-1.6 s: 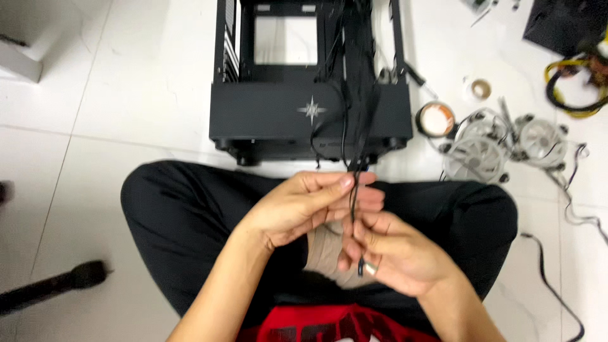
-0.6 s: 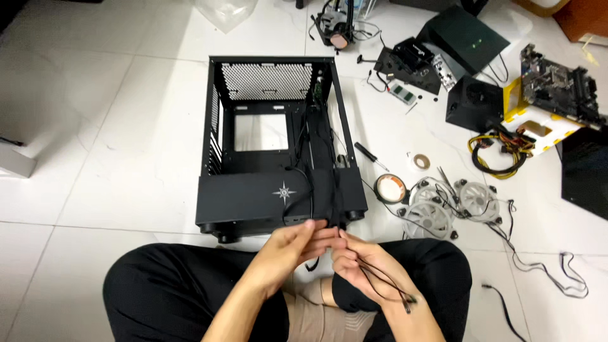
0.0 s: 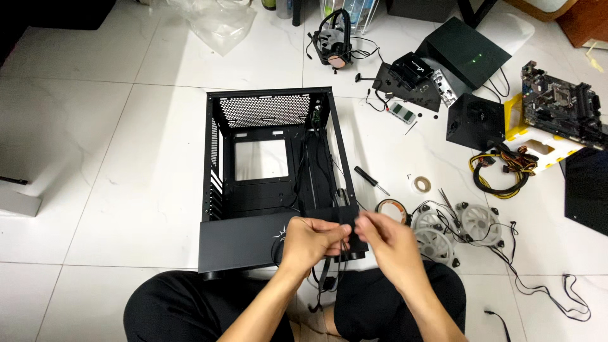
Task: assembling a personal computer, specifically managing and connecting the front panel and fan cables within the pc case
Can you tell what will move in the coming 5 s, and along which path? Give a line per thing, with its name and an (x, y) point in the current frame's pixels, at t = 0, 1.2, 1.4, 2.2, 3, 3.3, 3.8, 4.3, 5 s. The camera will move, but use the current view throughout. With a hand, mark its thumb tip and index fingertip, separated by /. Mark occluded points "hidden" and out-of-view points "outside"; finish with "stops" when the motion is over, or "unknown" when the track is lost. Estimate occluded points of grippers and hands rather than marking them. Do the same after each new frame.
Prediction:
bundle of thin black front-panel wires: (343, 233) (333, 188) (334, 190) (341, 187) (340, 190) (349, 191) (353, 207) (359, 224) (373, 241)
left hand: (351, 226)/(347, 231) (336, 170)/(333, 170) (335, 174)/(330, 172) (343, 176)/(342, 176) (337, 180)/(334, 179) (348, 185)/(351, 185) (353, 198)/(353, 198) (359, 210)/(358, 211) (374, 235)/(371, 234)
right hand: (358, 223)/(356, 214) (337, 196)/(335, 192) (328, 195)/(338, 188) (341, 187)/(338, 192) (340, 196)/(341, 201) (351, 190)/(346, 200) (353, 217)/(345, 223) (359, 225)/(347, 231) (370, 240)/(368, 246)

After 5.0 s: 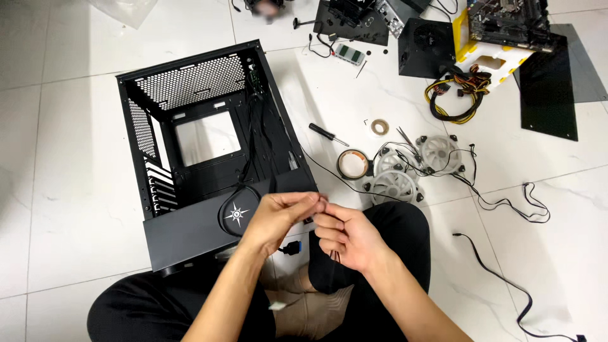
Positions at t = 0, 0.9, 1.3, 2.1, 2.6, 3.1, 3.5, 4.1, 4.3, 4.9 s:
bundle of thin black front-panel wires: (323, 201) (321, 210) (320, 218) (315, 237) (319, 235) (324, 248) (326, 254) (327, 264) (326, 269) (322, 269)
left hand: (321, 195)/(321, 194) (322, 206)/(328, 204) (320, 203)/(324, 212) (312, 222)/(316, 228) (318, 238)/(325, 233) (327, 249)/(334, 244) (328, 253)/(335, 248) (326, 270)/(340, 267) (329, 267)/(331, 266) (332, 266)/(329, 274)
right hand: (321, 200)/(319, 208) (320, 212)/(323, 223) (322, 225)/(323, 237) (321, 249)/(318, 251) (326, 245)/(324, 259) (326, 257)/(323, 263) (329, 263)/(324, 270) (335, 276)/(335, 279) (331, 280)/(326, 283) (329, 289)/(327, 281)

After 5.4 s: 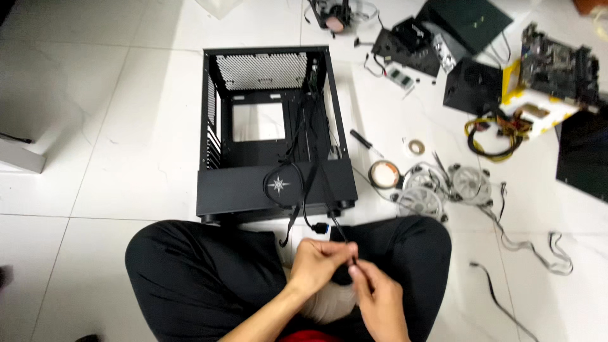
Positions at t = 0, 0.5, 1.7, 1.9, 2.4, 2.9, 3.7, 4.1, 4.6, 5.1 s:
bundle of thin black front-panel wires: (351, 255) (357, 260) (354, 263) (360, 264) (348, 254) (348, 253) (348, 253) (352, 258) (349, 262) (350, 254)
left hand: (356, 248)/(355, 255) (358, 259)/(362, 261) (357, 260)/(357, 260) (358, 260)/(364, 262) (349, 251)/(355, 252) (348, 246)/(351, 253) (347, 248)/(356, 250) (353, 257)/(361, 259) (344, 251)/(350, 251) (348, 247)/(352, 249)
right hand: (355, 272)/(349, 270) (360, 272)/(351, 281) (357, 277)/(353, 274) (359, 276)/(354, 284) (389, 265)/(377, 258) (364, 270)/(365, 264) (379, 262)/(369, 257) (355, 267)/(347, 268) (364, 273)/(349, 275) (355, 257)/(353, 245)

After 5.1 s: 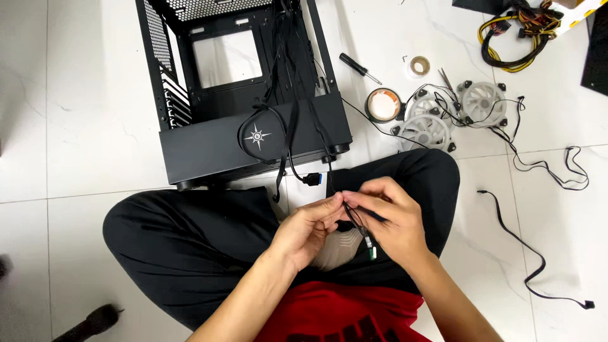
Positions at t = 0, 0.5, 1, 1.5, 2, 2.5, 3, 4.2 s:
bundle of thin black front-panel wires: (344, 201) (325, 186) (332, 178) (352, 190) (389, 174) (387, 156) (370, 152) (271, 136)
left hand: (342, 194)/(347, 195) (320, 190)/(324, 196) (336, 187)/(339, 186) (349, 195)/(350, 194) (394, 180)/(394, 180) (386, 163)/(382, 172) (378, 160)/(382, 163) (268, 134)/(272, 139)
right hand: (349, 205)/(346, 194) (336, 188)/(340, 202) (334, 178)/(337, 182) (357, 186)/(363, 188) (387, 176)/(391, 171) (388, 163)/(383, 155) (369, 155)/(373, 162) (357, 161)/(356, 162)

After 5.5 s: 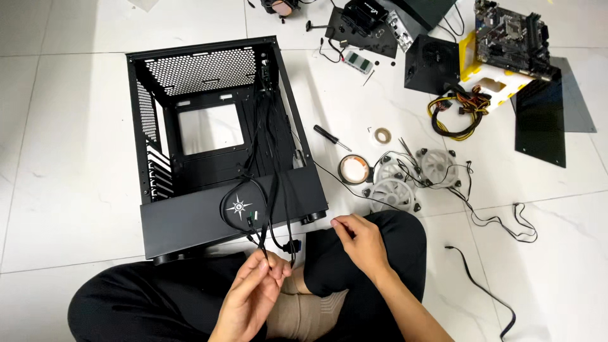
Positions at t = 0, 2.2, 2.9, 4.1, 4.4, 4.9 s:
bundle of thin black front-panel wires: (271, 258) (232, 267) (214, 265) (151, 253) (128, 254) (188, 181)
single thin black case cable: (285, 143) (251, 112) (246, 109) (227, 117) (187, 122) (260, 161)
left hand: (265, 263)/(268, 275) (237, 266)/(236, 285) (214, 272)/(222, 279) (148, 262)/(160, 267) (125, 261)/(139, 263) (188, 195)/(194, 192)
right hand: (334, 224)/(334, 223) (262, 110)/(257, 108) (276, 100)/(252, 103) (242, 138)/(253, 120) (195, 132)/(211, 113) (234, 165)/(227, 156)

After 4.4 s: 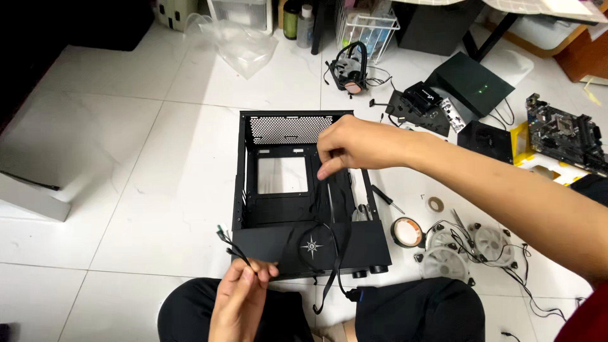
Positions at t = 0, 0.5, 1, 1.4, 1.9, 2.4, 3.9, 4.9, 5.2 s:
bundle of thin black front-panel wires: (251, 266) (324, 214) (467, 278) (443, 308) (433, 309) (436, 312) (428, 321) outside (411, 324)
single thin black case cable: (325, 171) (402, 204) (501, 267) (475, 305) (454, 307) (452, 306) (379, 283) (424, 288) (412, 314)
left hand: (248, 272)/(257, 276) (323, 225)/(326, 224) (473, 287)/(484, 279) (449, 317)/(454, 316) (433, 319)/(434, 318) (438, 322)/(440, 322) (425, 322)/(429, 319) (419, 340)/outside (423, 328)/(408, 331)
right hand: (321, 178)/(335, 167) (373, 207)/(362, 200) (478, 272)/(480, 265) (446, 317)/(452, 308) (436, 313)/(436, 305) (437, 315)/(438, 307) (452, 272)/(432, 272) (435, 310)/(424, 299) outside/(413, 332)

